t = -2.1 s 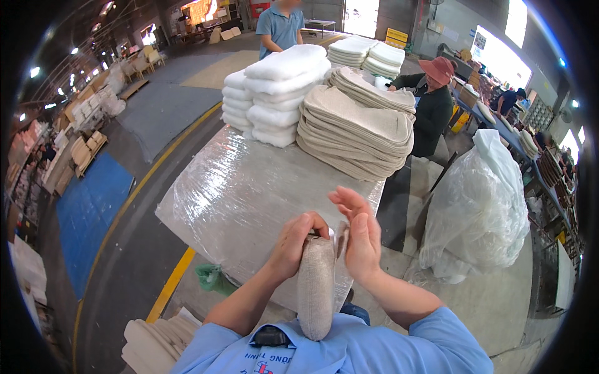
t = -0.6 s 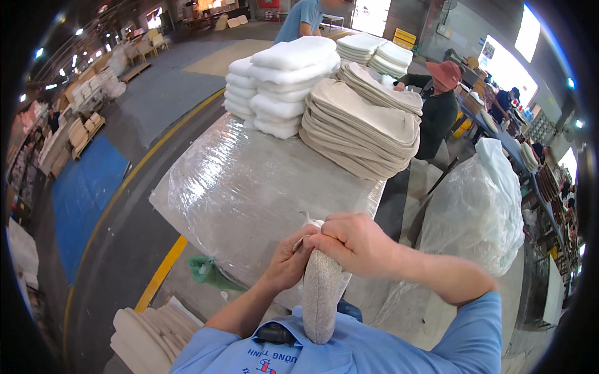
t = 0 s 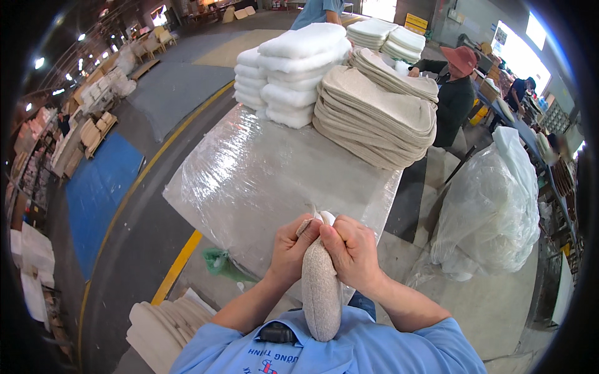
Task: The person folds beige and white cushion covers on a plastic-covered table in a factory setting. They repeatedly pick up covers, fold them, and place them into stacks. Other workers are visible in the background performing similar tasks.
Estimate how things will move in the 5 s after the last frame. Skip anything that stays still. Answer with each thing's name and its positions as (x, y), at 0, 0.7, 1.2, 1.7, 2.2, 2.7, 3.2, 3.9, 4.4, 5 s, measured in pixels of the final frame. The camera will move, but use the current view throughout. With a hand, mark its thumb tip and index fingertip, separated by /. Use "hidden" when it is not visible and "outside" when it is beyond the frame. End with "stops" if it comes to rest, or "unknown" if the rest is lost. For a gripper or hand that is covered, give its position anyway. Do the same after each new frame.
beige fabric-covered cushion: (320, 279) (311, 284) (273, 245) (370, 243) (351, 263) (318, 232) (329, 243) (362, 255) (357, 235) (343, 229)
left hand: (315, 222)/(323, 236) (282, 239)/(305, 237) (208, 216)/(237, 218) (335, 283)/(333, 266) (350, 205)/(354, 211) (325, 183)/(338, 184) (336, 195)/(336, 187) (360, 205)/(372, 183) (365, 246)/(365, 205) (350, 235)/(341, 212)
right hand: (321, 229)/(332, 243) (351, 222)/(338, 194) (312, 235)/(305, 183) (404, 185)/(375, 195) (388, 192)/(354, 221) (340, 160)/(322, 184) (344, 182)/(328, 194) (413, 241)/(371, 202) (371, 190)/(369, 196) (347, 210)/(352, 212)

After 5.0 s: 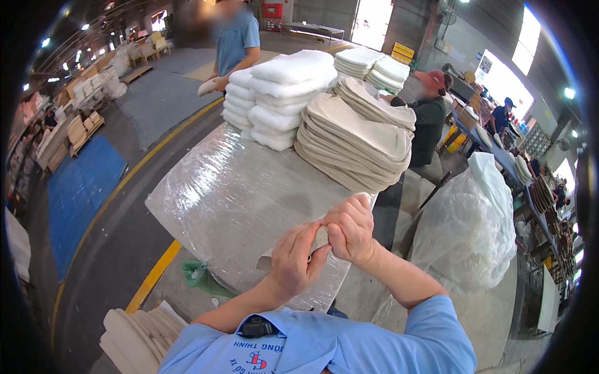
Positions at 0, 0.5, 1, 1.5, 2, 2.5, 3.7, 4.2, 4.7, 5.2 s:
beige fabric-covered cushion: (320, 239) (313, 253) (307, 253) (312, 247) (294, 257) (293, 272) (309, 240) (306, 243) (310, 238) (304, 250)
left hand: (326, 245)/(318, 224) (302, 268)/(292, 240) (297, 269)/(289, 247) (277, 193)/(286, 193) (260, 263)/(284, 246) (294, 283)/(301, 281) (295, 241)/(305, 246) (318, 228)/(303, 213) (310, 292)/(291, 258) (261, 300)/(266, 274)
right hand: (324, 222)/(328, 224) (330, 227)/(335, 226) (334, 215)/(319, 224) (356, 277)/(331, 236) (324, 272)/(315, 221) (314, 261)/(311, 242) (318, 246)/(315, 235) (330, 205)/(322, 198) (322, 250)/(323, 242) (340, 194)/(336, 201)

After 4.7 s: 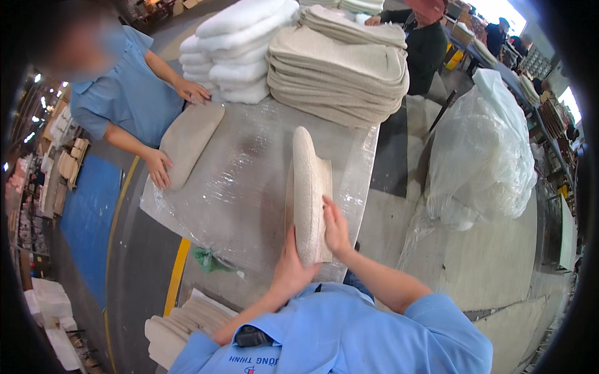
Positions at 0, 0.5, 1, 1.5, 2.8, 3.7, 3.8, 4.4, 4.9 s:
beige fabric-covered cushion: (308, 196) (303, 214) (307, 278) (320, 283) (316, 258) (333, 277) (335, 277) (327, 233) (309, 224)
left hand: (319, 261)/(291, 225) (269, 280)/(267, 251) (240, 306)/(250, 296) (254, 297)/(265, 292) (300, 240)/(282, 194) (352, 230)/(331, 235) (352, 227)/(331, 231) (312, 204)/(312, 206) (325, 261)/(273, 199)
right hand: (325, 208)/(325, 196) (331, 136)/(330, 145) (363, 232)/(369, 234) (352, 258)/(364, 260) (332, 220)/(334, 168) (358, 232)/(357, 219) (360, 234)/(361, 220) (336, 209)/(329, 211) (326, 192)/(319, 192)

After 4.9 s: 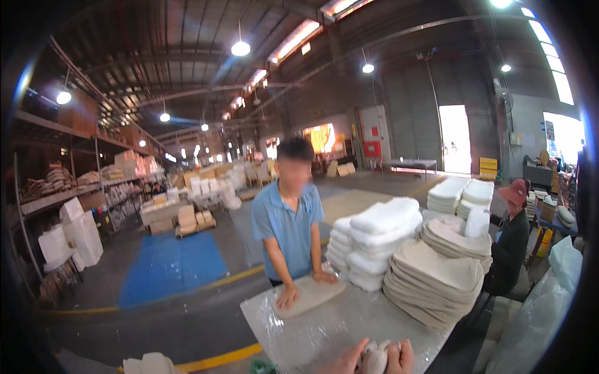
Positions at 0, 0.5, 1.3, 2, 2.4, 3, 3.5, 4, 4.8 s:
beige fabric-covered cushion: (374, 360) (370, 358) (345, 368) outside (368, 372) outside outside outside outside
left hand: outside/(363, 340) (360, 360)/(361, 345) (289, 344)/(294, 346) outside outside outside (317, 362)/(337, 365) outside (400, 363)/(406, 357)
right hand: (393, 345)/(389, 347) (380, 361)/(386, 363) (408, 370)/(395, 373) (427, 347)/(419, 354) (426, 334)/(420, 341) (426, 328)/(419, 338) (425, 330)/(416, 339) (423, 330)/(414, 339) (430, 329)/(418, 338)

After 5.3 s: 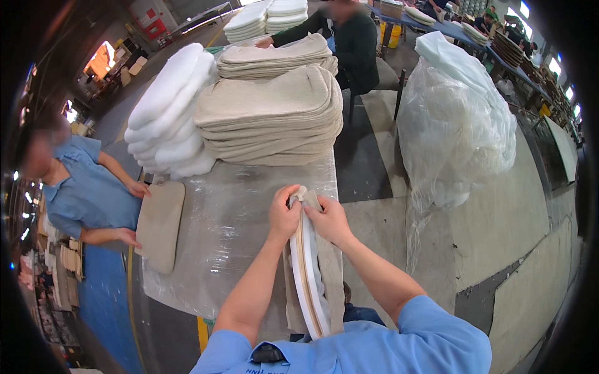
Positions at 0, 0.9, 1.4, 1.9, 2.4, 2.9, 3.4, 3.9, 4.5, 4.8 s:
beige fabric-covered cushion: (311, 266) (304, 254) (303, 242) (290, 250) (288, 249) (288, 243) (285, 242) (280, 239) (276, 236) (272, 237)
left hand: (296, 200)/(297, 186) (285, 203)/(283, 197) (278, 195)/(275, 186) (274, 201)/(270, 182) (273, 198)/(276, 184) (270, 197)/(271, 186) (271, 198)/(270, 196) (268, 202)/(267, 200) (265, 205)/(265, 205) (260, 208)/(258, 208)
right hand: (305, 210)/(305, 201) (295, 179)/(287, 195) (276, 181)/(286, 191) (281, 216)/(285, 186) (287, 195)/(282, 192) (278, 177)/(268, 187) (266, 185)/(270, 197) (277, 186)/(267, 176) (283, 218)/(270, 201) (275, 221)/(264, 211)

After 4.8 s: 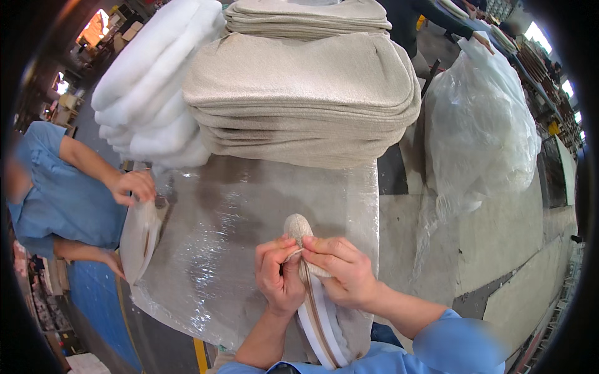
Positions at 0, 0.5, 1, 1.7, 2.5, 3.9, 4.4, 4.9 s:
beige fabric-covered cushion: (318, 297) (341, 291) (315, 292) (338, 340) (349, 339) (340, 334) (339, 326) (338, 332)
left hand: (298, 250)/(295, 250) (281, 286)/(280, 276) (224, 338)/(236, 320) (266, 365)/(260, 355) (274, 347)/(281, 352) (303, 314)/(294, 317) (297, 307)/(290, 309) (287, 365)/(278, 366)
right hand: (320, 271)/(306, 256) (344, 194)/(332, 207) (403, 231)/(386, 230) (396, 293)/(390, 281) (372, 285)/(389, 287) (320, 310)/(316, 295) (314, 305)/(312, 296) (385, 317)/(396, 307)

